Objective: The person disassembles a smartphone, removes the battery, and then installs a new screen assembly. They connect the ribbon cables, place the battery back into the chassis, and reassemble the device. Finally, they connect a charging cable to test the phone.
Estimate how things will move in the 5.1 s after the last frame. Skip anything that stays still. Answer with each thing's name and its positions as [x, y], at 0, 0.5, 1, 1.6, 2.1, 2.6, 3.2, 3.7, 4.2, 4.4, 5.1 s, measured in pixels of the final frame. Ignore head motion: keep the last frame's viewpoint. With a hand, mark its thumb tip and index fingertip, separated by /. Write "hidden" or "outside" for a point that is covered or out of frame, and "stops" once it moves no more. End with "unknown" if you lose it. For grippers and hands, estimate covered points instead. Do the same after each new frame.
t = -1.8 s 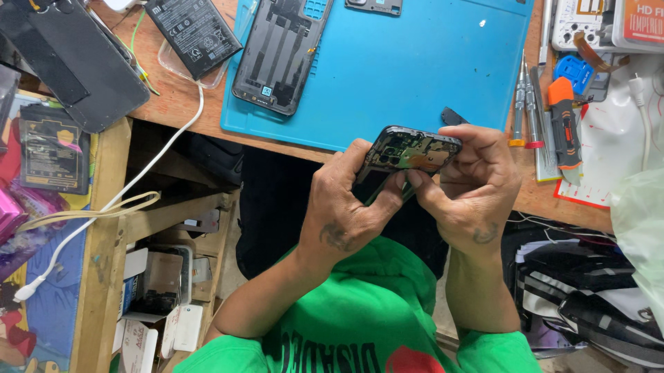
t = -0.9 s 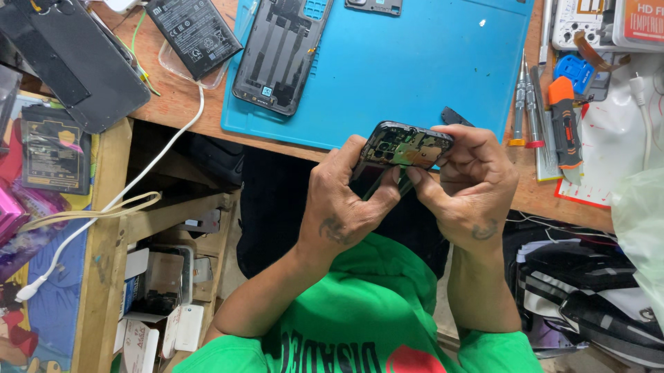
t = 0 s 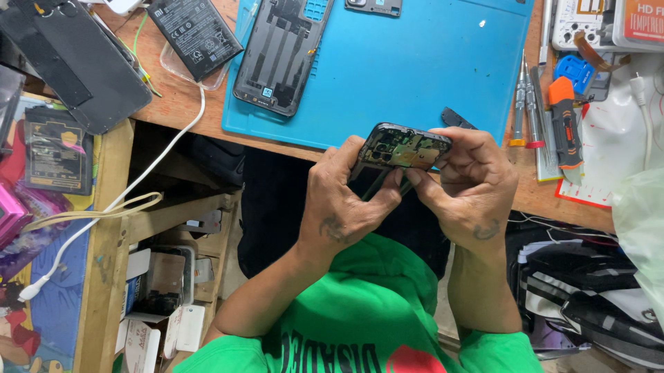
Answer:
opened smartphone chassis: [394, 166] [393, 167] [391, 165] [389, 167] [390, 173] [394, 174] [382, 158] [388, 163] [396, 170] [395, 173] [390, 180]
left hand: [399, 180]/[381, 161] [399, 182]/[382, 162] [391, 172]/[384, 154] [385, 171]/[382, 150] [382, 184]/[384, 150] [383, 185]/[390, 148] [389, 184]/[373, 122] [387, 188]/[374, 128] [394, 197]/[380, 135] [395, 200]/[383, 139] [393, 204]/[380, 146]
right hand: [412, 171]/[439, 133] [412, 170]/[438, 133] [413, 165]/[434, 124] [411, 157]/[433, 115] [407, 155]/[424, 106] [412, 150]/[430, 103] [418, 172]/[438, 92] [398, 171]/[432, 97] [402, 161]/[424, 107] [405, 164]/[417, 127] [401, 168]/[409, 138]

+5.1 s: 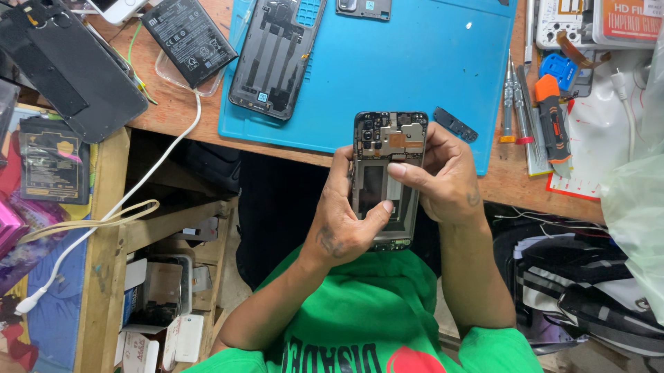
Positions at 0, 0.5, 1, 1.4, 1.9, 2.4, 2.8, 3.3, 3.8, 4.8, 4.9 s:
opened smartphone chassis: [386, 180] [383, 180] [380, 181] [379, 182] [370, 175] [373, 176] [374, 178] [374, 184] [373, 189] [319, 167] [301, 169]
left hand: [389, 204]/[374, 148] [391, 192]/[375, 151] [388, 176]/[373, 166] [385, 174]/[370, 168] [380, 165]/[363, 155] [377, 188]/[365, 154] [381, 186]/[366, 156] [381, 192]/[370, 157] [380, 197]/[371, 159] [329, 170]/[313, 142] [311, 174]/[293, 148]
right hand: [396, 168]/[403, 140] [407, 157]/[405, 136] [404, 150]/[403, 137] [405, 149]/[406, 139] [382, 214]/[399, 121] [381, 177]/[387, 144] [385, 173]/[389, 153] [398, 153]/[398, 151] [403, 154]/[398, 152] [393, 99]/[398, 77] [348, 80]/[354, 58]

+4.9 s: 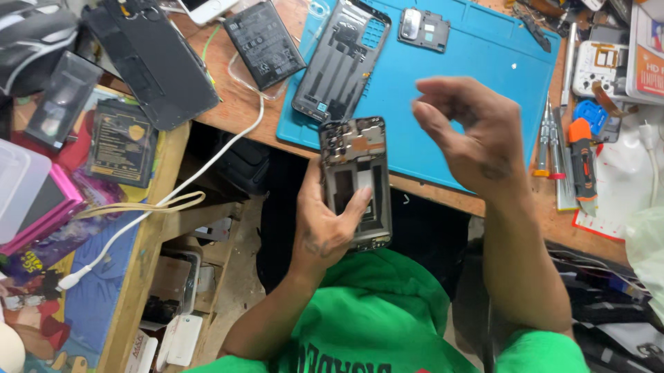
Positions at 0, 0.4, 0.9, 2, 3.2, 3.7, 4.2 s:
opened smartphone chassis: [357, 183] [293, 196] [306, 187] [406, 193] [425, 213] [429, 218] [431, 220]
black phone battery: [264, 46] [256, 52] [294, 33] [409, 215] [422, 229] [423, 233] [423, 236]
left hand: [367, 189]/[352, 163] [308, 197]/[288, 176] [319, 191]/[301, 171] [400, 231]/[395, 171] [424, 226]/[420, 200] [427, 233]/[426, 210] [427, 239]/[427, 212]
right hand: [415, 108]/[420, 89] [255, 73]/[271, 1] [300, 30]/[306, 24] [424, 212]/[444, 197] [457, 212]/[460, 184] [451, 215]/[459, 200] [453, 219]/[456, 196]

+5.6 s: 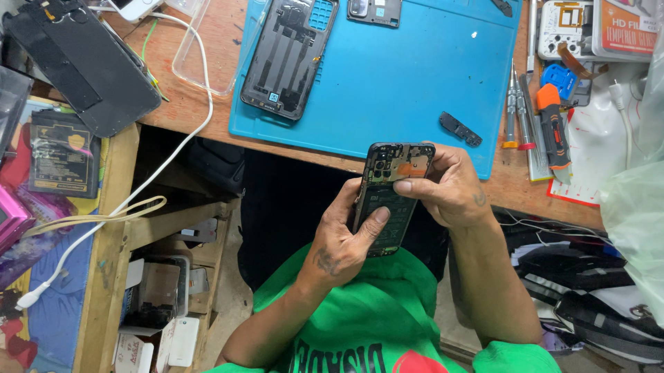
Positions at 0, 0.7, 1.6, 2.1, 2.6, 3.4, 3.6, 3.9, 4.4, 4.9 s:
opened smartphone chassis: [389, 198] [382, 178] [389, 188] [390, 187] [395, 185] [391, 169] [393, 170] [396, 170] stops
black phone battery: [385, 213] [388, 192] [397, 204] [398, 202] [404, 200] hidden hidden hidden hidden hidden
left hand: [388, 211]/[387, 187] [354, 191]/[376, 164] [381, 194]/[391, 153] [384, 192]/[399, 146] [393, 185]/[404, 146] [393, 161]/[389, 142] [397, 161]/[386, 148] [401, 167]/[388, 149] [406, 171]/[388, 159] [406, 169]/[389, 162]
right hand: [400, 185]/[397, 158] [376, 227]/[395, 148] [388, 242]/[393, 157] [387, 241]/[397, 156] [391, 238]/[403, 154] [396, 235]/[400, 150] [421, 198]/[417, 165] [415, 186]/[415, 175] stops

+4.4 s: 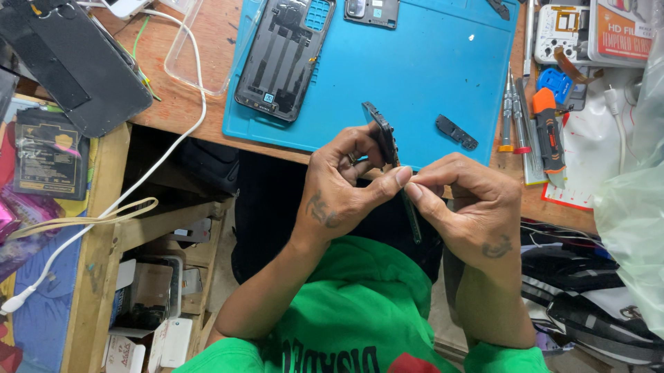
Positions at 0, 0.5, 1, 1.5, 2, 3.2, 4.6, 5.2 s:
left hand: [404, 173]/[386, 161] [404, 172]/[386, 164] [403, 173]/[386, 163] [397, 181]/[391, 145] [401, 174]/[389, 152] [405, 172]/[377, 166] stops

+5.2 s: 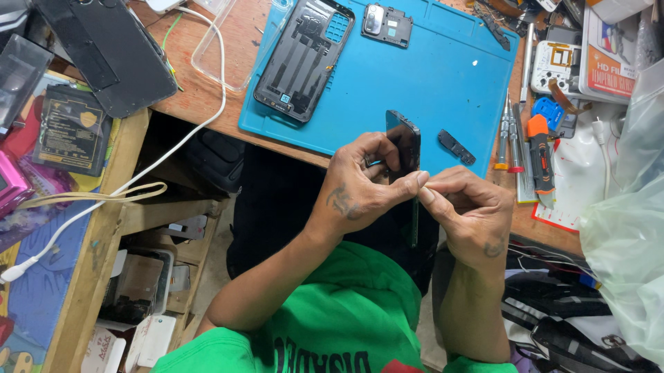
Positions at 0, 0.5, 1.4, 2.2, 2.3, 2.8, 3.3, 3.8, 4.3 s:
opened smartphone chassis: [410, 176] [410, 176] [402, 186] [404, 199] [405, 199] [406, 197] [405, 197] [405, 191] [406, 191]
left hand: [423, 177]/[394, 172] [424, 177]/[395, 169] [404, 189]/[405, 158] [400, 208]/[408, 175] [403, 204]/[408, 173] [404, 205]/[414, 169] [404, 198]/[410, 168] [412, 188]/[391, 176] [412, 192]/[391, 176]
right hand: [424, 193]/[427, 188] [424, 192]/[427, 188] [408, 212]/[416, 163] [396, 238]/[411, 187] [399, 234]/[413, 185] [416, 220]/[417, 184] [415, 220]/[413, 185] [415, 204]/[413, 179] [414, 203]/[412, 182]

